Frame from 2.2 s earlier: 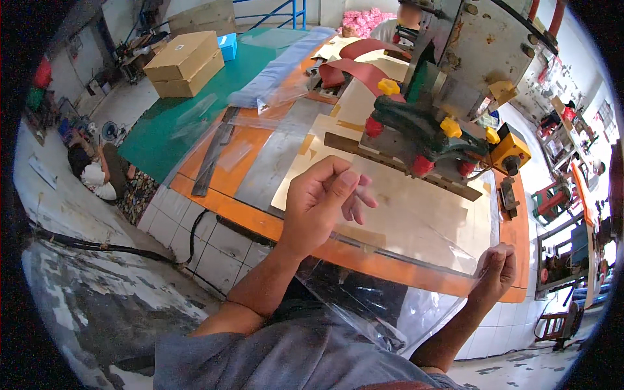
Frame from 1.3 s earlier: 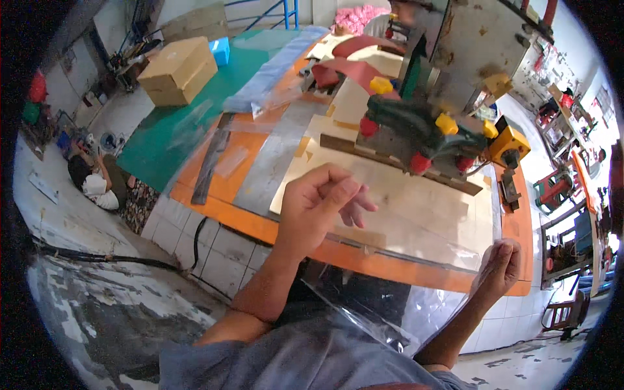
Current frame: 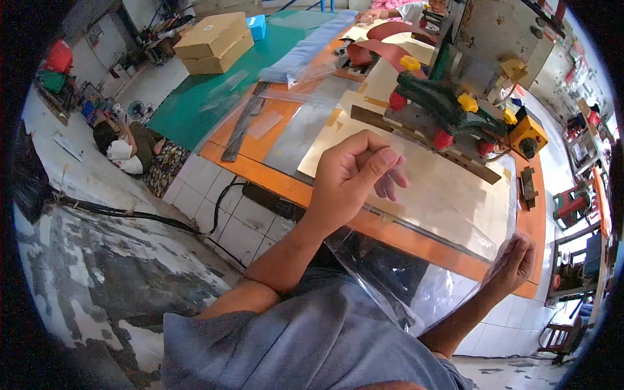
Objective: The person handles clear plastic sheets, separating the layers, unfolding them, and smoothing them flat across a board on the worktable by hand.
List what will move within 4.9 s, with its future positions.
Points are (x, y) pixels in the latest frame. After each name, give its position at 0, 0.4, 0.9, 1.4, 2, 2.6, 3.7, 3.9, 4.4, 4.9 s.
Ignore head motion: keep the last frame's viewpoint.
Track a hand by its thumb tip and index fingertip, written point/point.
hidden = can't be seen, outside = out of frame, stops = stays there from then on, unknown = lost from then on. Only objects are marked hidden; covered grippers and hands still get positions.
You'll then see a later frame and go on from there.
clear plastic sheet: (419, 249) (421, 244) (428, 245) (426, 240) (427, 248) (421, 255) (404, 254) (400, 255) (404, 263) (407, 261)
left hand: (392, 153)/(397, 161) (381, 140)/(382, 150) (351, 132)/(354, 142) (345, 127)/(349, 136) (329, 137)/(334, 149) (321, 155)/(327, 164) (333, 159)/(336, 170) (331, 164)/(331, 171) (357, 170)/(359, 179) (369, 175)/(375, 180)
right hand: (527, 240)/(518, 239) (526, 239)/(515, 243) (516, 238)/(507, 239) (494, 225)/(498, 224) (496, 241)/(492, 242) (497, 249)/(491, 249) (506, 237)/(497, 244) (506, 239)/(496, 246) (512, 243)/(503, 256) (515, 249)/(506, 261)

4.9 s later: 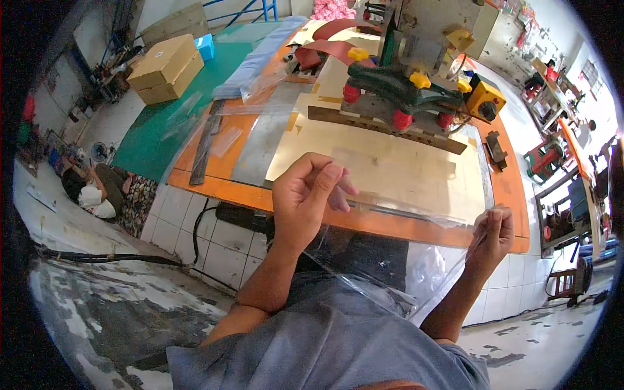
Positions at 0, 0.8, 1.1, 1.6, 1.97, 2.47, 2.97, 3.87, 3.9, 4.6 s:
clear plastic sheet: (393, 244) (389, 239) (385, 239) (384, 244) (388, 242) (384, 242) (381, 241) (388, 242) (388, 241) (383, 235)
left hand: (336, 167)/(343, 171) (325, 166)/(331, 173) (312, 167)/(316, 168) (306, 172)/(310, 176) (313, 163)/(314, 169) (310, 163)/(314, 169) (304, 163)/(305, 168) (305, 162)/(305, 167) (304, 161)/(305, 166) (332, 151)/(327, 163)
right hand: (498, 208)/(491, 222) (496, 215)/(490, 221) (496, 214)/(488, 220) (498, 215)/(489, 218) (498, 201)/(489, 207) (493, 193)/(485, 203) (493, 202)/(486, 209) (507, 208)/(499, 212) (507, 208)/(499, 212) (458, 180)/(457, 192)

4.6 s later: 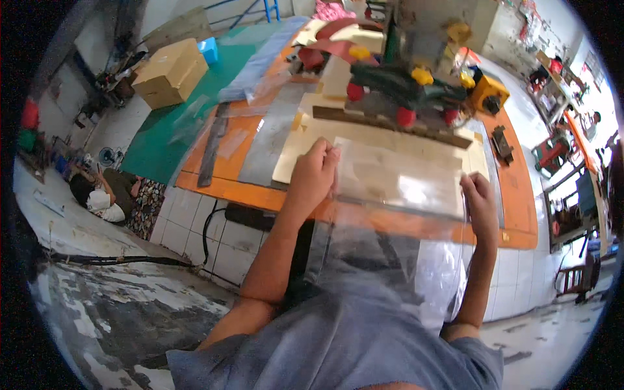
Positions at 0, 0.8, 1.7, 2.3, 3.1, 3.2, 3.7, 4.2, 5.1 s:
clear plastic sheet: (390, 232) (397, 228) (405, 231) (411, 230) (414, 227) (415, 227) (410, 233) (412, 228) (408, 223)
left hand: (337, 149)/(333, 161) (342, 167)/(332, 169) (350, 168)/(337, 170) (356, 167)/(344, 168) (362, 166)/(346, 169) (364, 166)/(348, 169) (354, 168)/(338, 171) (357, 165)/(343, 168) (359, 156)/(341, 158)
right hand: (465, 176)/(464, 187) (450, 179)/(455, 187) (452, 181)/(459, 187) (456, 180)/(463, 185) (456, 181)/(463, 180) (458, 184)/(463, 182) (451, 184)/(455, 181) (461, 191)/(458, 185) (461, 187)/(455, 182)

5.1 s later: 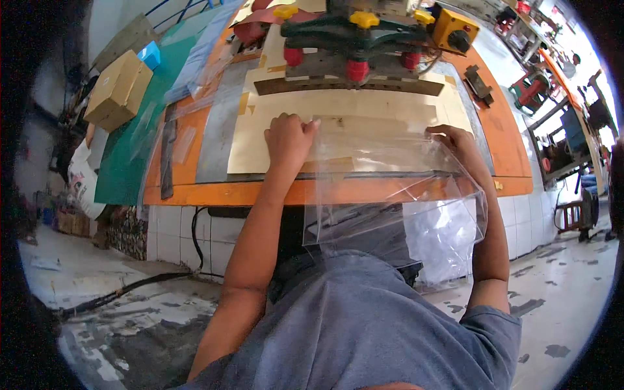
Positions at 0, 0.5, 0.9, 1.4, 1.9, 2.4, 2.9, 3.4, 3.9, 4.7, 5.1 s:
clear plastic sheet: (386, 185) (384, 189) (395, 190) (404, 188) (429, 156) (396, 201) (384, 200) (393, 189) (397, 190) (412, 191) (412, 192)
left hand: (317, 124)/(298, 130) (311, 122)/(295, 129) (312, 114)/(304, 129) (282, 72)/(286, 88) (278, 33)/(284, 53) (247, 102)/(248, 110) (243, 103)/(241, 114) (267, 96)/(289, 113) (268, 99)/(286, 118) (248, 110)/(269, 127) (247, 118)/(263, 134)
right hand: (439, 136)/(432, 132) (437, 132)/(436, 127) (466, 127)/(458, 133) (521, 107)/(510, 110) (562, 101)/(553, 104) (530, 125)/(521, 129) (523, 118)/(515, 124) (510, 112)/(503, 118) (511, 116)/(499, 123) (501, 131)/(497, 127) (503, 130)/(495, 132)

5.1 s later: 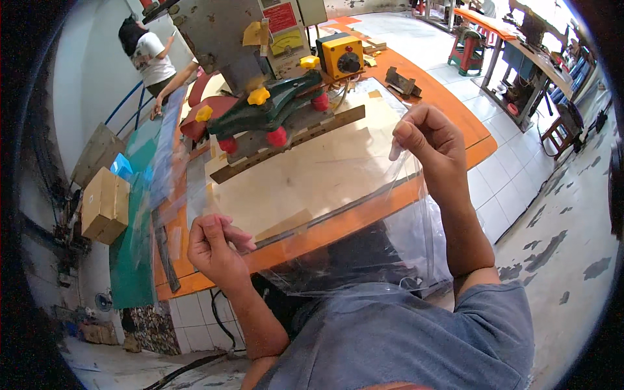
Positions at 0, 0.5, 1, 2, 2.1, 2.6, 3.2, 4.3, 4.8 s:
clear plastic sheet: (339, 224) (341, 226) (342, 231) (335, 235) (334, 234) (331, 237) (330, 241) (335, 243) (342, 240)
left hand: (204, 215)/(221, 221) (211, 226)/(228, 235) (208, 233)/(225, 243) (215, 219)/(234, 227) (212, 222)/(230, 232) (211, 230)/(230, 240) (212, 233)/(230, 243) (217, 249)/(236, 242) (229, 242)/(239, 247)
right hand: (400, 129)/(399, 133) (408, 127)/(401, 136) (421, 130)/(416, 145) (423, 116)/(421, 129) (418, 117)/(416, 130) (412, 124)/(414, 137) (414, 135)/(415, 146) (423, 138)/(421, 147) (435, 135)/(432, 144)

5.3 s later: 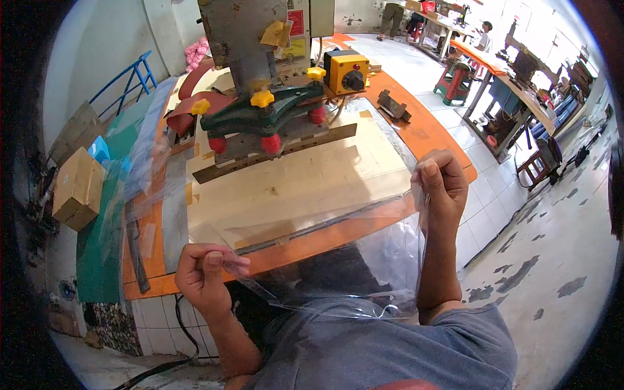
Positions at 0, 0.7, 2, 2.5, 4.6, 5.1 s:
clear plastic sheet: (331, 253) (332, 248) (322, 254) (308, 254) (302, 233) (316, 265)
left hand: (210, 252)/(218, 253) (209, 235)/(207, 216) (226, 248)/(214, 218) (228, 229)/(225, 210) (233, 209)/(231, 205) (191, 264)/(199, 261)
right hand: (429, 161)/(423, 170) (424, 156)/(416, 157) (431, 152)/(425, 158) (359, 167)/(359, 175) (351, 156)/(351, 159) (409, 191)/(406, 191)

